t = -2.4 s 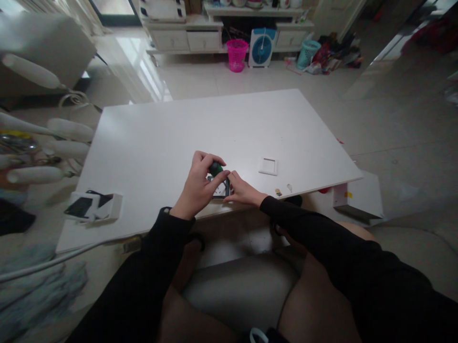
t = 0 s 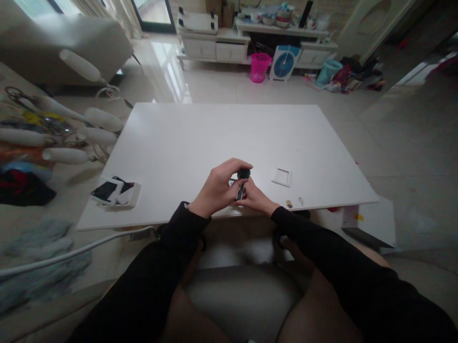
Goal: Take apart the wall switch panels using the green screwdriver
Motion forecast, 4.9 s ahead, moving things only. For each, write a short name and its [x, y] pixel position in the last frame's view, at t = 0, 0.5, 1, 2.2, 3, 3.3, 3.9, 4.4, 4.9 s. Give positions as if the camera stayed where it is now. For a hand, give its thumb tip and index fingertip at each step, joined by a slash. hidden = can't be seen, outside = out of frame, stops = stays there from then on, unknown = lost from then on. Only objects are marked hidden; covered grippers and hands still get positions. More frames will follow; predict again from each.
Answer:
green screwdriver: [243, 176] [242, 177] [237, 172] [243, 174] [220, 158] [221, 164] [219, 168] [231, 181] [225, 189]
white wall socket unit: [239, 190] [237, 190] [235, 190] [238, 190] [249, 188] stops
white square cover frame: [282, 177] [282, 177] [282, 177] [282, 177] [273, 177] [279, 176] [274, 174] [259, 186] [255, 185]
left hand: [244, 178]/[252, 170] [240, 177]/[251, 170] [239, 173]/[245, 167] [246, 179]/[252, 167] [225, 161]/[226, 146] [223, 166]/[227, 156] [229, 171]/[226, 171] [250, 188]/[242, 184] [248, 182]/[238, 177]
right hand: [234, 203]/[235, 183] [233, 204]/[235, 184] [233, 205]/[234, 183] [233, 204]/[235, 184] [269, 191]/[267, 170] [278, 186]/[281, 173] [273, 168]/[273, 166] [254, 176]/[257, 175] [254, 179]/[255, 172]

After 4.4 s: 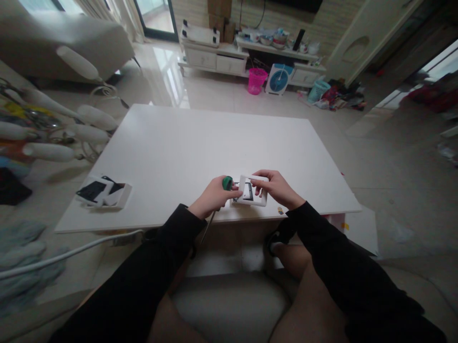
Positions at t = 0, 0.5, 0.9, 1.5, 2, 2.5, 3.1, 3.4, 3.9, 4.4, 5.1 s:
green screwdriver: [225, 186] [219, 193] [220, 192] [228, 184] [231, 187] [231, 189] [232, 190] [233, 191] [233, 193] [243, 188] [257, 189]
white wall socket unit: [243, 193] [243, 193] [243, 193] [240, 194] [239, 193] [240, 196] [240, 196] [242, 195] [242, 197] [251, 188] [286, 184]
white square cover frame: [253, 191] [249, 190] [244, 189] [240, 192] [242, 191] [243, 194] [242, 195] [243, 194] [243, 196] [253, 187] [286, 182]
left hand: [244, 193]/[236, 189] [242, 187]/[232, 182] [238, 188]/[231, 184] [232, 200]/[228, 189] [234, 203]/[234, 188] [234, 206]/[232, 192] [234, 206]/[233, 193] [234, 207]/[233, 194] [237, 209]/[234, 195] [246, 195]/[244, 191] [259, 193]/[256, 193]
right hand: [248, 182]/[251, 181] [248, 185]/[249, 178] [245, 203]/[239, 179] [244, 204]/[238, 187] [242, 204]/[235, 184] [240, 209]/[234, 188] [241, 208]/[233, 188] [248, 204]/[243, 183] [248, 208]/[243, 191] [253, 202]/[249, 184] [280, 198]/[283, 183]

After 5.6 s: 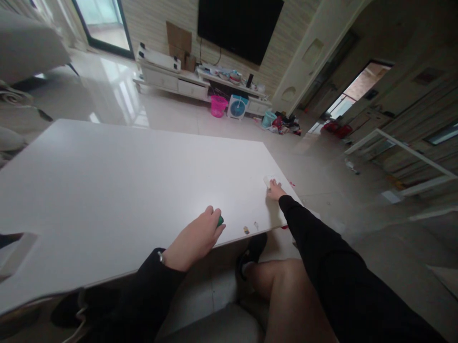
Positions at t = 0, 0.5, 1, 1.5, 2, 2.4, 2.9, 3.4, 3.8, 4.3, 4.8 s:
green screwdriver: [220, 221] [214, 233] [84, 298] hidden outside [4, 338] [152, 224] [149, 251] [156, 227] [165, 223] [167, 215]
white switch back box: [13, 255] [13, 255] [13, 255] [13, 255] [24, 252] [124, 233] [203, 218] stops
black switch module: outside outside outside outside outside [110, 226] [199, 210] stops
thin white switch frame: outside outside outside outside outside [119, 227] [204, 213] stops
left hand: [224, 224]/[220, 226] [222, 234]/[218, 235] [194, 243]/[197, 241] [99, 244]/[124, 239] [156, 216]/[163, 217] [180, 219]/[182, 216] [173, 215]/[174, 208] [162, 241]/[176, 241] [159, 243]/[168, 250] [157, 242]/[167, 246] [193, 214]/[189, 207]
right hand: [269, 196]/[271, 181] [267, 189]/[267, 172] [182, 184]/[160, 157] [19, 275]/[9, 215] [34, 267]/[18, 222] unknown

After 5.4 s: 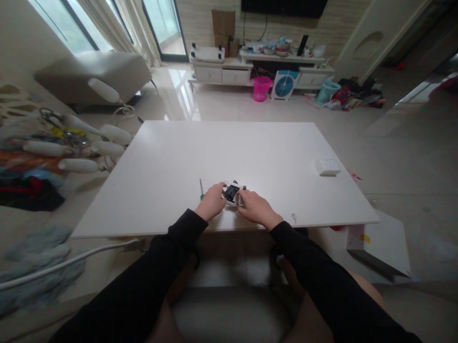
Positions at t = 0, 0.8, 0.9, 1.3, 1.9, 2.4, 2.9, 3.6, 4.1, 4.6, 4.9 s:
black switch module: [232, 192] [233, 193] [233, 192] [235, 192] [232, 191] [232, 192] [224, 182] stops
thin white switch frame: [232, 194] [228, 195] [227, 194] [224, 185] [220, 188] [222, 186] [211, 177] [214, 179] stops
small white socket faceplate: hidden hidden hidden hidden hidden hidden hidden [242, 194] [252, 195] [261, 196] [261, 195]
left hand: [222, 198]/[227, 188] [228, 203]/[229, 196] [228, 203]/[229, 196] [229, 193]/[226, 198] [224, 195]/[221, 192] [223, 193]/[220, 191] [215, 184]/[207, 183] [216, 185]/[210, 184] stops
right hand: [240, 206]/[237, 198] [233, 205]/[224, 192] [232, 203]/[223, 192] [234, 197]/[226, 179] [241, 213]/[233, 204] [242, 208]/[239, 206] [244, 205]/[241, 205] [243, 204]/[241, 206] unknown

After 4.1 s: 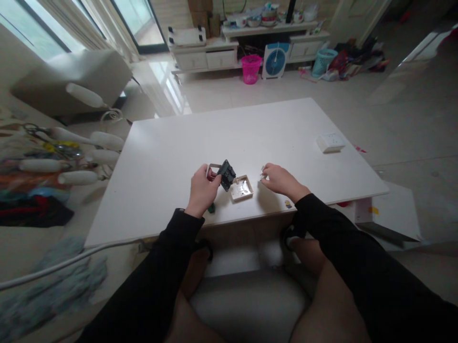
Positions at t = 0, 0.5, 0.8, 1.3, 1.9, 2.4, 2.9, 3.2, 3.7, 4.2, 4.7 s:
white switch back box: [240, 189] [240, 189] [240, 189] [240, 189] [240, 189] [240, 189] [241, 189] [239, 189] [233, 194] stops
black switch module: [227, 175] [227, 175] [227, 175] [229, 176] [240, 182] [253, 170] [256, 175] [253, 177] [247, 180] [248, 185] [246, 181]
thin white switch frame: [215, 171] [215, 172] [215, 172] [217, 172] [224, 176] stops
small white socket faceplate: [256, 183] [265, 183] [265, 182] [272, 179] hidden hidden hidden [274, 179] stops
left hand: [219, 177]/[211, 179] [220, 177]/[212, 179] [220, 177]/[214, 179] [221, 178]/[214, 181] [232, 180]/[222, 182] [227, 176]/[225, 182] [228, 180]/[224, 184] [228, 182]/[225, 184] [229, 178]/[224, 183] stops

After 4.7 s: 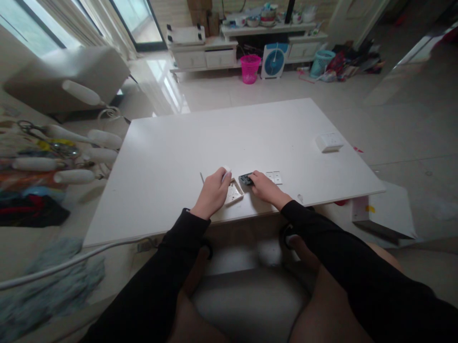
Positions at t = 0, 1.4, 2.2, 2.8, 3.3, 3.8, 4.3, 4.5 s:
black switch module: [246, 180] [248, 169] stops
thin white switch frame: [226, 175] [223, 170] [272, 164] [271, 175] stops
left hand: [230, 173]/[228, 184] [234, 180]/[231, 187] [239, 198]/[239, 198] [238, 210]/[235, 212] [238, 213]/[237, 214] [231, 212]/[235, 191] [230, 201]/[238, 181] [231, 201]/[242, 178]
right hand: [254, 185]/[247, 182] [250, 181]/[247, 174] [273, 165]/[274, 159] [279, 175]/[280, 169] [257, 184]/[253, 179] [254, 191]/[250, 189] [248, 175]/[244, 184] [246, 178]/[240, 183]

